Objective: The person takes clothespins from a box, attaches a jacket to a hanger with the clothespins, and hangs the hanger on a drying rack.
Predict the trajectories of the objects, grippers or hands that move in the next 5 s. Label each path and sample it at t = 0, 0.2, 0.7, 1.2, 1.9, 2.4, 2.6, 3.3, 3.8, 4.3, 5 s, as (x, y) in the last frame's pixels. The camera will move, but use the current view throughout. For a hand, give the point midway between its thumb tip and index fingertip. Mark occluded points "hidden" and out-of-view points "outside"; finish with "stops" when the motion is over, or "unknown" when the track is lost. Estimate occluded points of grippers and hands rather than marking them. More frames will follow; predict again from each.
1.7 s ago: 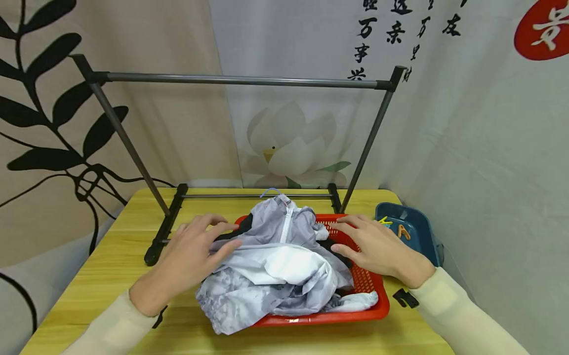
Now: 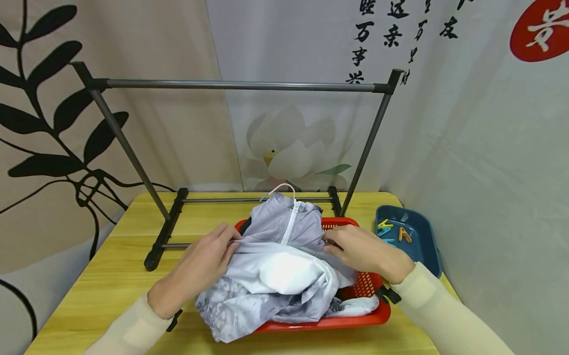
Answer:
grey-white zip jacket on a pink hanger: (277, 266) (278, 264) (279, 260) (282, 253) (288, 241) (284, 238) (283, 242) (284, 249) (289, 247) (290, 245) (289, 240)
left hand: (235, 244) (234, 240) (231, 230) (224, 221) (271, 264) (254, 245) (237, 212) (236, 205) (237, 215) (239, 205) (228, 202)
right hand: (318, 248) (321, 245) (329, 237) (335, 224) (342, 198) (344, 191) (342, 197) (329, 200) (329, 191) (332, 191) (349, 193)

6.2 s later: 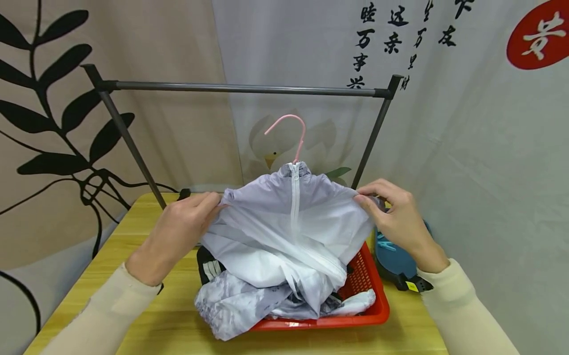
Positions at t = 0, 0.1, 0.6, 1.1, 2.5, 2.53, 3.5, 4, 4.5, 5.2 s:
left hand: (215, 209) (215, 211) (208, 215) (208, 217) (210, 219) (211, 219) (212, 221) stops
right hand: (351, 199) (354, 198) (371, 191) (381, 204) (395, 232) (395, 233) (394, 238) (394, 241) (398, 238) (401, 239)

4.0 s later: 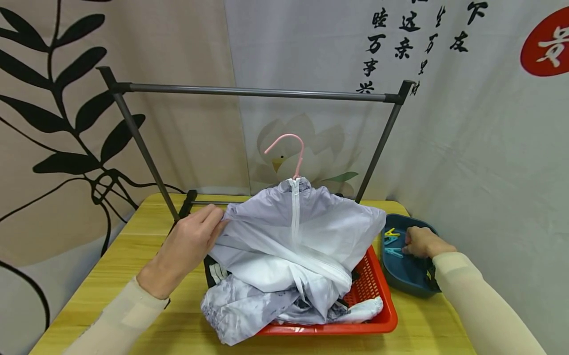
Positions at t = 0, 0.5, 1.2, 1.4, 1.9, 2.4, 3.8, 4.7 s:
orange clothespin: (408, 240) (411, 239) (414, 241) (414, 240) (416, 231) (418, 216) (359, 201) (339, 202)
right hand: (401, 248) (404, 244) (408, 246) (409, 244) (410, 235) (407, 217) (362, 204) (335, 203)

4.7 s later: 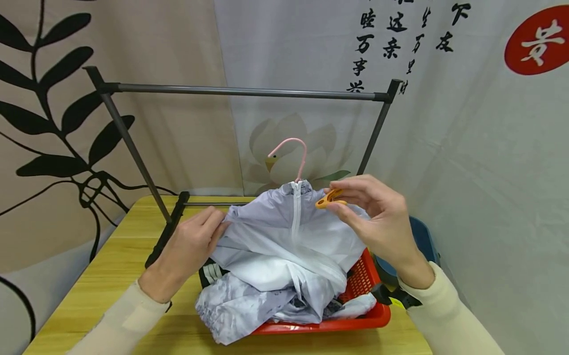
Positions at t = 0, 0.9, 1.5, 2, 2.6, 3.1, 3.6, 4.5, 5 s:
orange clothespin: (331, 199) (285, 196) (256, 200) (238, 210) (231, 208) (235, 207) (230, 206) (221, 205) (221, 206)
left hand: (220, 226) (226, 225) (229, 225) (228, 223) (230, 221) (230, 221) (224, 217) (214, 216) (214, 219)
right hand: (327, 201) (279, 199) (245, 200) (234, 208) (223, 210) (225, 208) (239, 212) (301, 202) (344, 193)

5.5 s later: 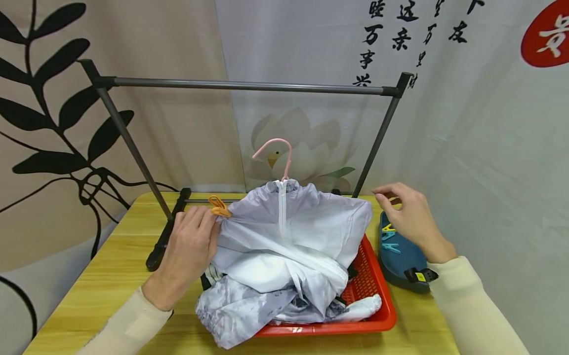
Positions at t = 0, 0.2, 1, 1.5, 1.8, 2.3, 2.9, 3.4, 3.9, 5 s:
light blue clothespin: (390, 248) (390, 248) (390, 248) (390, 248) (392, 249) (392, 243) (394, 227) (394, 213) (391, 203) (363, 198)
right hand: (370, 195) (376, 199) (384, 239) (386, 248) (389, 251) (392, 247) (392, 231) (390, 214) (385, 202) (360, 200)

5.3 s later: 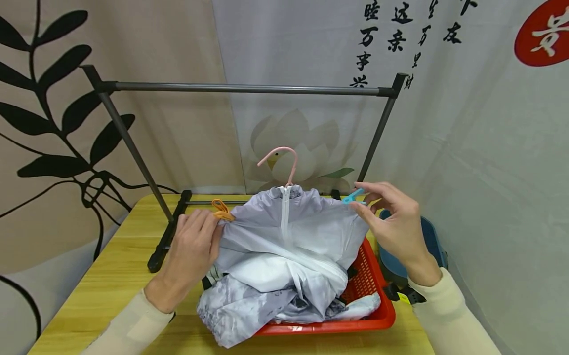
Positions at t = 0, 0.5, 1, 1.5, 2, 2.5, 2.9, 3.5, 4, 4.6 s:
light blue clothespin: (354, 197) (344, 199) (336, 202) stops
right hand: (350, 198) (342, 200) (336, 202) (328, 200) (326, 197) (326, 196) (330, 199) (345, 201) (359, 200) (365, 204)

